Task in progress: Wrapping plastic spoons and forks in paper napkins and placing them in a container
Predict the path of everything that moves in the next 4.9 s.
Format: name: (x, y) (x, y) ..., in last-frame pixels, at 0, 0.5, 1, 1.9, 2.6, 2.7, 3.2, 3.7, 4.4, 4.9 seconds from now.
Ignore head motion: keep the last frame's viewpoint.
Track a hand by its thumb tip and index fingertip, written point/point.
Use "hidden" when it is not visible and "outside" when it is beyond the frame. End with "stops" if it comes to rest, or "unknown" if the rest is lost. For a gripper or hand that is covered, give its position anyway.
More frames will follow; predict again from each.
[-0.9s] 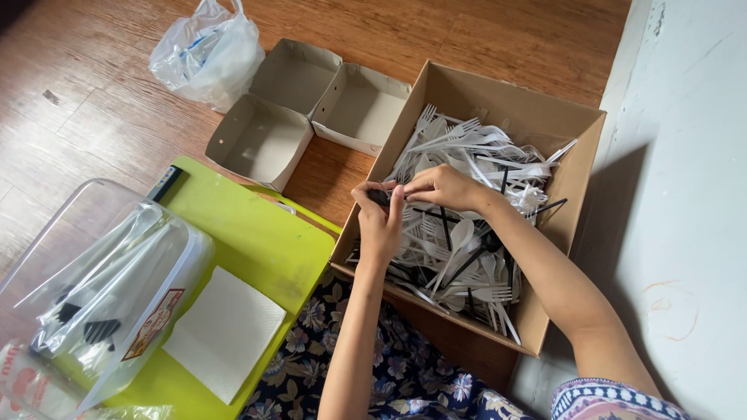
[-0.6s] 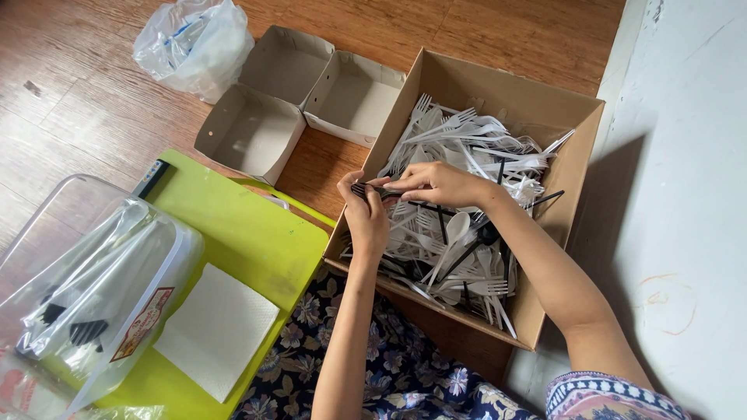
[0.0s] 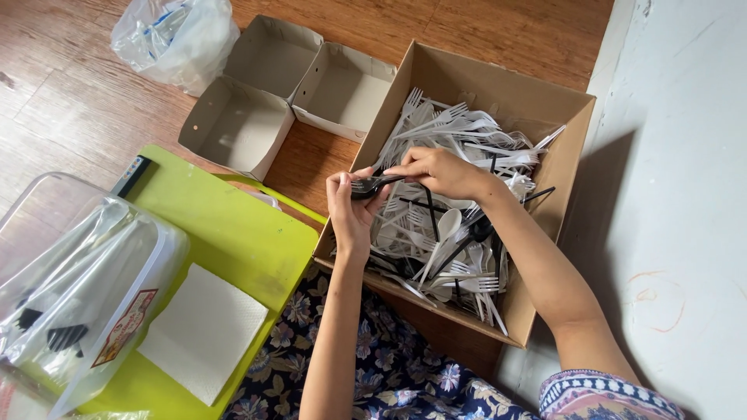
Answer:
black plastic spoon and fork set: (383, 181) (376, 176) (359, 189) (190, 348) (198, 344) (201, 343) (199, 348) (194, 352) (200, 348) (205, 343)
left hand: (340, 176)/(351, 178) (326, 178)/(339, 159) (305, 198)/(323, 181) (240, 400)/(216, 386) (245, 385)/(228, 374) (244, 383)/(227, 372) (237, 388)/(219, 378) (238, 389)/(221, 378) (210, 368)/(183, 355) (204, 355)/(199, 351)
right hand: (406, 180)/(386, 173) (402, 178)/(387, 169) (386, 187)/(383, 185) (233, 308)/(204, 321) (227, 321)/(215, 323) (230, 322)/(216, 320) (229, 328)/(209, 331) (226, 330)/(204, 323) (235, 318)/(227, 319) (241, 337)/(222, 332)

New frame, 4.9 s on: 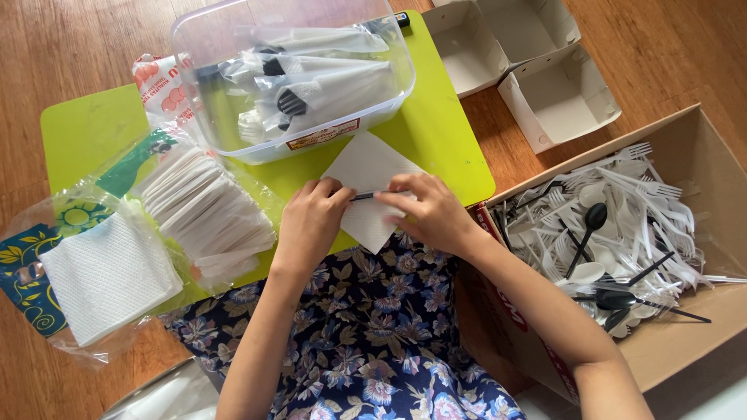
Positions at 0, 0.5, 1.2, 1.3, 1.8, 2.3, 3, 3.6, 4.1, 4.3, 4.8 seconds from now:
white paper napkin: (368, 190) (372, 192) (369, 181) (368, 181) (367, 177) (368, 177) (367, 198) (371, 208) (371, 202) (372, 197) (374, 190)
left hand: (346, 203)/(349, 198) (346, 204)/(348, 200) (330, 202)/(347, 204) (331, 200)/(349, 196) (365, 220)/(357, 198) (373, 238)/(358, 197) (352, 248)/(357, 224) (355, 249)/(347, 225) (346, 219)/(348, 222) (348, 216)/(359, 204) (351, 226)/(364, 213)
right hand: (387, 216)/(380, 199) (386, 232)/(386, 226) (381, 182)/(377, 179) (379, 181)/(375, 176) (380, 177)/(381, 168) (375, 220)/(372, 193) (398, 233)/(384, 214) (395, 223)/(391, 222) (408, 208)/(403, 209) (412, 204)/(397, 203) (414, 203)/(390, 196)

